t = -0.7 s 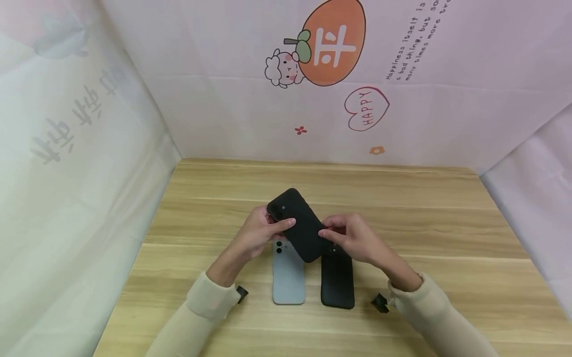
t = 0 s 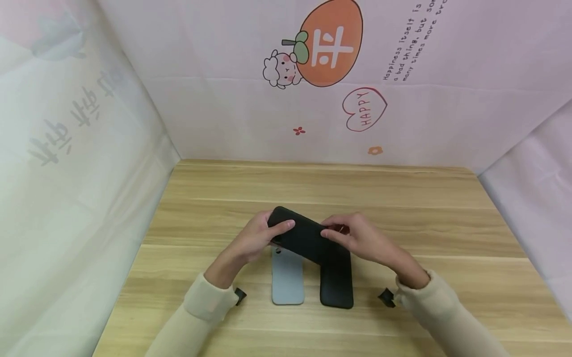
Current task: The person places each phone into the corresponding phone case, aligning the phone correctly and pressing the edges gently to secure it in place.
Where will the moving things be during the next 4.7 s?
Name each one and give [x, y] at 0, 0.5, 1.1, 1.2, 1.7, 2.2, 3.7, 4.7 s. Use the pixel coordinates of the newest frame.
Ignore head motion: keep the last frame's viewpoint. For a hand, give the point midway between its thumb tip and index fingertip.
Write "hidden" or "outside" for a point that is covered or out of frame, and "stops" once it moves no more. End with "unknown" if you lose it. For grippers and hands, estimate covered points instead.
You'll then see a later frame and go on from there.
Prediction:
black phone in black case: [302, 235] [301, 226] [300, 226] [300, 226] [303, 227] [301, 226] [295, 221] [299, 242]
left hand: [301, 224] [295, 215] [292, 215] [292, 215] [294, 216] [294, 214] [288, 211] [297, 227]
right hand: [327, 234] [329, 217] [329, 215] [329, 215] [331, 214] [330, 213] [321, 239] [320, 238]

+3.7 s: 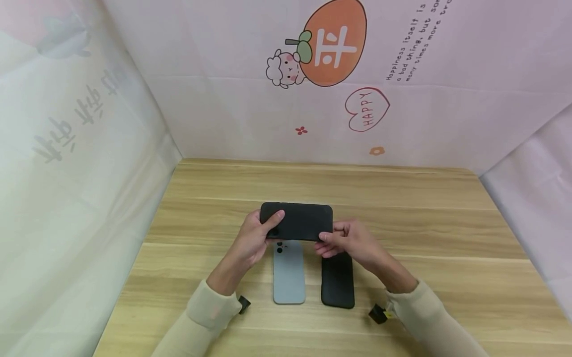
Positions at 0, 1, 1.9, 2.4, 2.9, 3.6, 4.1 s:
black phone in black case: [297, 221] [301, 241] [280, 237] [264, 243] [249, 259] stops
left hand: [290, 210] [299, 227] [276, 233] [263, 241] [248, 254] [245, 257] [243, 251]
right hand: [323, 239] [322, 238] [296, 244] [280, 254] [265, 264] stops

